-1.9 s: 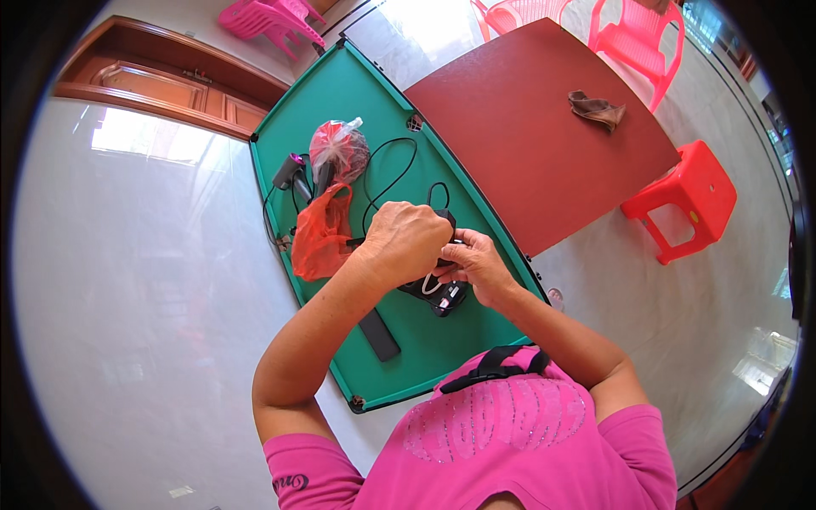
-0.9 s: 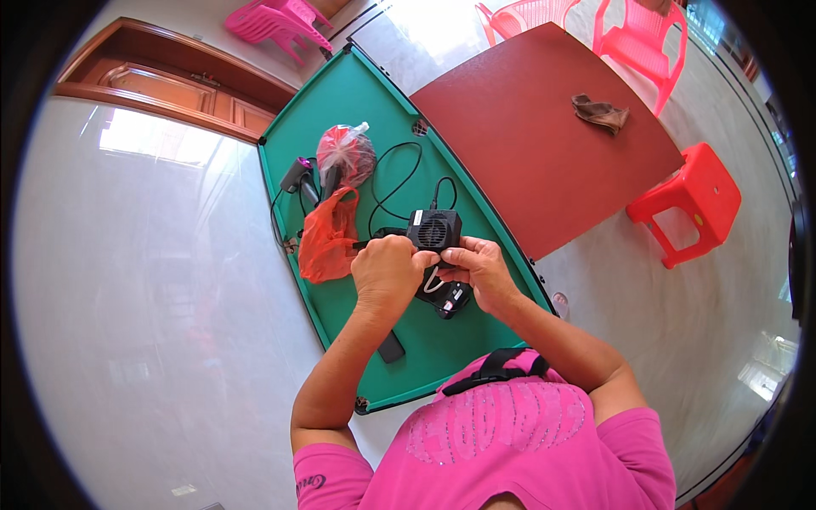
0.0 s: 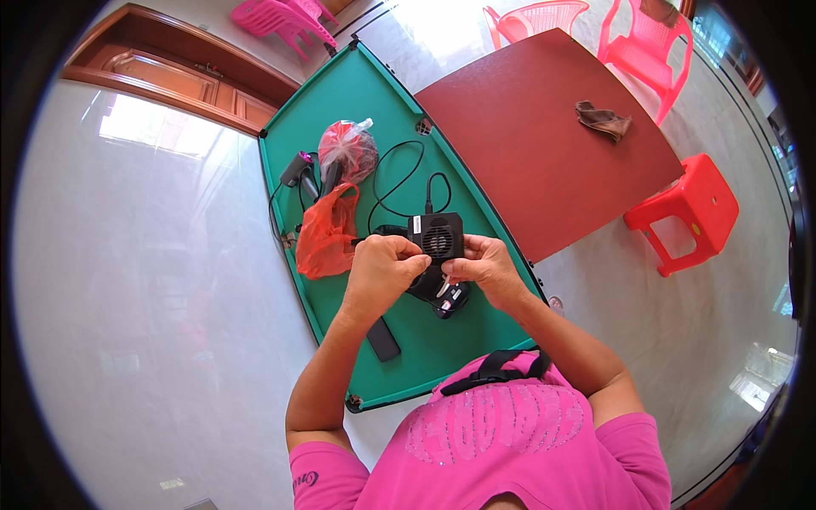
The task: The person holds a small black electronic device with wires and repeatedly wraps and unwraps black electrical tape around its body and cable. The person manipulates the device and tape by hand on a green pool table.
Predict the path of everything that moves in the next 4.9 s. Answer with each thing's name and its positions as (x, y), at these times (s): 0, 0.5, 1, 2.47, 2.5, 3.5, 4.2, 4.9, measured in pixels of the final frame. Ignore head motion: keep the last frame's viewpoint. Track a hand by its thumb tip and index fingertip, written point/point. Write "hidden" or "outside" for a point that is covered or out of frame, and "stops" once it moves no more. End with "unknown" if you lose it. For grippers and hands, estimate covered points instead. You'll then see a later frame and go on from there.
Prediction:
left hand: (424, 258)/(418, 257) (420, 267)/(414, 256) (410, 262)/(402, 260) (416, 251)/(417, 269) (416, 251)/(417, 268) (410, 256)/(411, 265) stops
right hand: (447, 266)/(441, 243) (455, 258)/(449, 249) (458, 253)/(453, 251) (453, 239)/(446, 249) (454, 238)/(446, 249) (458, 223)/(438, 247) (460, 226)/(442, 252) (444, 247)/(441, 258)

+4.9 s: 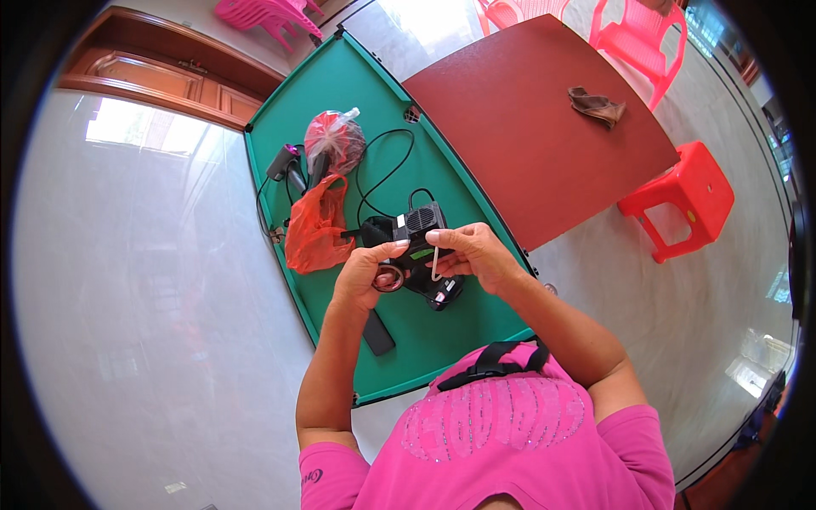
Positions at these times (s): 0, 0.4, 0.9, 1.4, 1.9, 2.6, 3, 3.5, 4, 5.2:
small black electronic device with fan and cables: (421, 228) (424, 228) (442, 231) (441, 228) (442, 230) (442, 243) (444, 242) (430, 224) (437, 229) (444, 235)
left hand: (400, 243)/(403, 249) (412, 248)/(413, 253) (410, 248)/(416, 264) (415, 262)/(418, 259) (417, 261)/(417, 270) (414, 270)/(419, 272) (416, 269)/(421, 269) (413, 283)/(408, 290) (419, 311)/(416, 310) (419, 302)/(415, 300)
right hand: (437, 238)/(434, 249) (436, 242)/(438, 248) (435, 247)/(440, 245) (439, 242)/(442, 235) (437, 246)/(442, 231) (437, 261)/(444, 244) (437, 264)/(446, 245) (428, 243)/(434, 231) (438, 245)/(441, 233) (447, 252)/(446, 236)

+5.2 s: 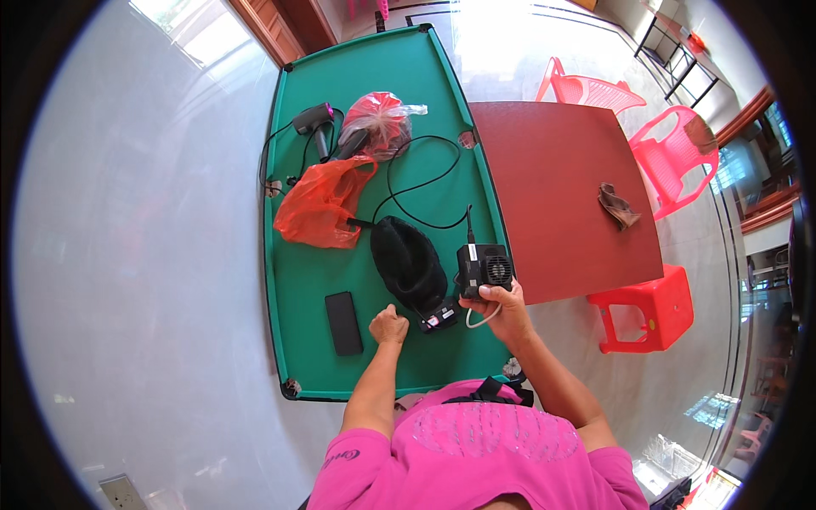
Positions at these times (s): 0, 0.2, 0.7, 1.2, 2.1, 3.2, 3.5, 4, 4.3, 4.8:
small black electronic device with fan and cables: (485, 269) (487, 270) (483, 273) (481, 267) (476, 254) (449, 240) (445, 237) stops
left hand: (396, 315)/(392, 312) (397, 315)/(391, 311) (388, 310)/(376, 295) (458, 312)/(453, 285) (433, 309)/(440, 296) (425, 242)/(437, 241) (427, 244)/(439, 242) (436, 247)/(450, 244) (433, 248)/(445, 244) (426, 239)/(435, 239)
right hand: (483, 286)/(483, 270) (488, 289)/(485, 273) (483, 292)/(482, 274) (480, 285)/(480, 271) (477, 268)/(475, 259) (479, 279)/(486, 276) (463, 271)/(477, 277) (463, 269)/(471, 279) (466, 272)/(473, 277) (475, 277)/(484, 282)

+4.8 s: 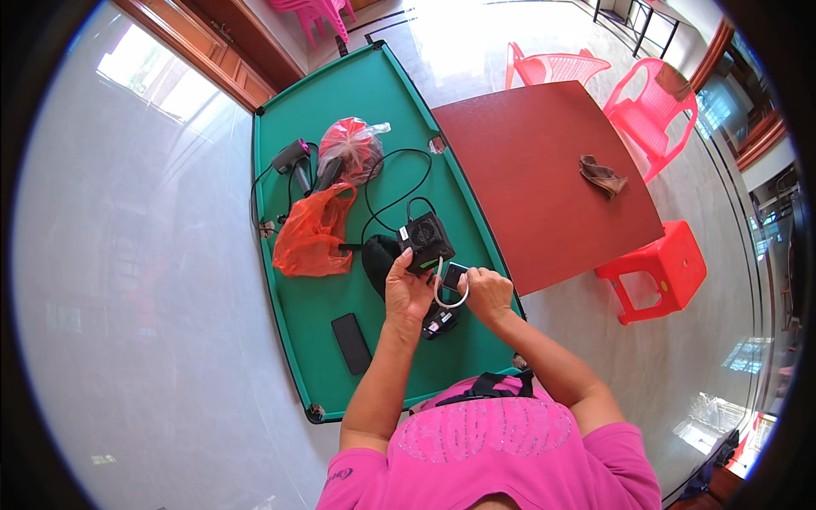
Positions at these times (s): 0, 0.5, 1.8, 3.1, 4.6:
small black electronic device with fan and cables: (426, 241) (425, 244) (380, 257) (426, 284) (397, 291)
flat black rectangular power bank: (352, 344) (352, 344) (352, 344) (352, 344) (413, 313)
left hand: (404, 251)/(415, 250) (404, 249)/(417, 249) (362, 264)/(372, 257) (419, 274)/(418, 272) (422, 342)/(418, 314)
right hand: (463, 278)/(473, 280) (454, 265)/(458, 231) (480, 251)/(474, 249) (496, 277)/(493, 275) (440, 328)/(432, 292)

